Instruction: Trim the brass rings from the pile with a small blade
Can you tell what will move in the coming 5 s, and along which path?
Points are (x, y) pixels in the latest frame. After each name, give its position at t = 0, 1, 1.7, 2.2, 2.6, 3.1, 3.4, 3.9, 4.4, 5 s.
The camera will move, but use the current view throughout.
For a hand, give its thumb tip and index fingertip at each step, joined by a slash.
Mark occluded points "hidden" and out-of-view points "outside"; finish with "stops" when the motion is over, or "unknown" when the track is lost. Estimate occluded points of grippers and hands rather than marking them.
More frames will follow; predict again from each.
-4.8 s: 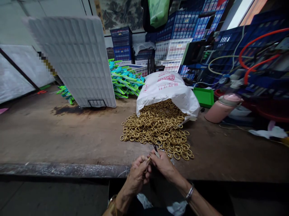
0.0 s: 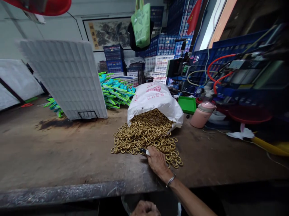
small blade with white handle: (146, 152) (150, 165) (146, 173) (147, 166) (145, 157) (143, 165) (146, 168) (148, 163) (146, 165) (141, 175)
right hand: (151, 154)/(148, 153) (145, 170)/(145, 174) (147, 175)/(145, 179) (154, 171)/(149, 167) (150, 159)/(149, 157) (148, 168)/(144, 166) (142, 169)/(142, 172) (141, 166)/(143, 174) (140, 167)/(142, 173) (149, 180)/(141, 175)

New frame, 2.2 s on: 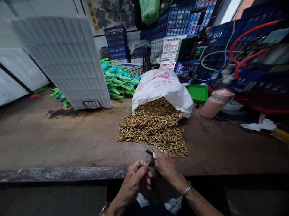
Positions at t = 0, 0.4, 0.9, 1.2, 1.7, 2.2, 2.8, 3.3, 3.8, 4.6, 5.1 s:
small blade with white handle: (152, 154) (149, 146) (148, 153) (150, 156) (152, 151) (150, 153) (145, 161) (161, 151) (158, 152) (154, 155) (151, 162)
small bunch of brass rings: hidden hidden hidden hidden hidden hidden hidden (141, 178) (141, 170) hidden hidden
left hand: (146, 164)/(147, 170) (139, 160)/(142, 164) (143, 157)/(143, 155) (145, 158)/(142, 163) (143, 158)/(143, 163) (141, 159)/(142, 166) (142, 156)/(141, 161) (145, 162)/(147, 166) (143, 156)/(144, 163) (147, 158)/(147, 168) (146, 158)/(147, 166)
right hand: (158, 158)/(153, 154) (155, 147)/(153, 145) (153, 155)/(148, 153) (146, 156)/(147, 159) (146, 153)/(147, 161) (145, 155)/(146, 160) (153, 166)/(145, 161) (165, 155)/(162, 151) (162, 154)/(159, 154) (149, 156)/(151, 161) (155, 166)/(151, 166)

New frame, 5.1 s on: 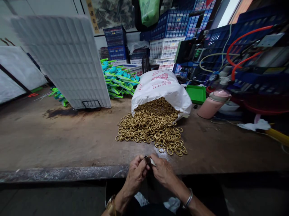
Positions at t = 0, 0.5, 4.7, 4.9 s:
small blade with white handle: (151, 161) (156, 156) (171, 153) (164, 151)
brass ring: (146, 158) (150, 165) hidden hidden
brass ring: hidden hidden (167, 156) (157, 160)
left hand: (146, 157)/(147, 165) (148, 166)/(149, 172) (143, 175)/(145, 169) (148, 164)/(148, 155)
right hand: (155, 165)/(150, 165) (159, 161)/(155, 162) (168, 154)/(166, 154) (157, 155)/(158, 157)

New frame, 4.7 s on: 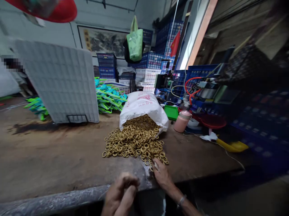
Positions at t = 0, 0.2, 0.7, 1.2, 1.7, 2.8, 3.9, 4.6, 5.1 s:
small blade with white handle: (155, 164) (149, 163) (144, 165) (143, 168) (139, 178) (147, 161) (143, 168) (149, 159) (148, 156)
brass ring: (152, 168) (144, 172) (136, 175) (138, 173) (134, 171) hidden hidden hidden hidden
small bunch of brass rings: hidden hidden hidden hidden hidden hidden hidden (130, 189) (129, 182)
left hand: (132, 184)/(134, 178) (136, 175)/(135, 167) (134, 178)/(136, 179) (137, 174)/(139, 183) (134, 171)/(136, 178) (132, 171)/(134, 177) (134, 170)/(135, 177) (134, 171)/(136, 177) (131, 168)/(131, 177)
right hand: (153, 165)/(151, 166) (143, 167)/(144, 170) (138, 169)/(138, 173) (138, 171)/(139, 177) (142, 181)/(137, 181) (150, 163)/(150, 162) (140, 169)/(140, 173) (151, 161)/(149, 158) (149, 157)/(148, 156)

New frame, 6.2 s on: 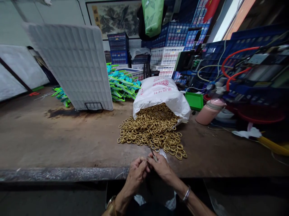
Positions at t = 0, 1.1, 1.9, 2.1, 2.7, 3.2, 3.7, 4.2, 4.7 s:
small blade with white handle: (154, 155) (149, 161) (155, 149) (157, 148) (157, 152) (153, 154) (155, 153) (150, 158) (157, 149)
left hand: (147, 159)/(148, 168) (145, 156)/(144, 162) (143, 158)/(145, 161) (142, 156)/(143, 163) (149, 158)/(152, 155) (148, 157)/(147, 164) (144, 156)/(145, 163) (145, 158)/(144, 165) (143, 156)/(144, 158)
right hand: (147, 157)/(149, 162) (154, 165)/(148, 163) (160, 151)/(157, 148) (161, 150)/(157, 148) (151, 155)/(151, 156) (148, 155)/(150, 159) (150, 154)/(149, 160) (156, 162)/(151, 160) (160, 151)/(158, 149)

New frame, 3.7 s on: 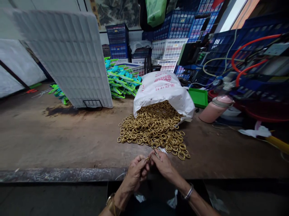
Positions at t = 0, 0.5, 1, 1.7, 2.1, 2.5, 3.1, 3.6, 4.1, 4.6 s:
small blade with white handle: (157, 154) (151, 158) (158, 149) (156, 151) (154, 153) (155, 151) (153, 154) (152, 147) (158, 151) (159, 155)
left hand: (145, 158)/(146, 165) (146, 161)/(145, 168) (144, 158)/(146, 159) (149, 163)/(152, 160) (148, 158)/(147, 166) (146, 159)/(146, 164) (145, 159)/(145, 165) (140, 158)/(143, 160) (143, 156)/(142, 158) (151, 165)/(152, 168)
right hand: (151, 155)/(151, 161) (158, 163)/(152, 160) (161, 151)/(160, 149) (151, 156)/(150, 157) (148, 156)/(150, 159) (149, 153)/(151, 159) (159, 159)/(154, 156) (158, 150)/(155, 148) (155, 150)/(155, 154) (151, 158)/(154, 162)

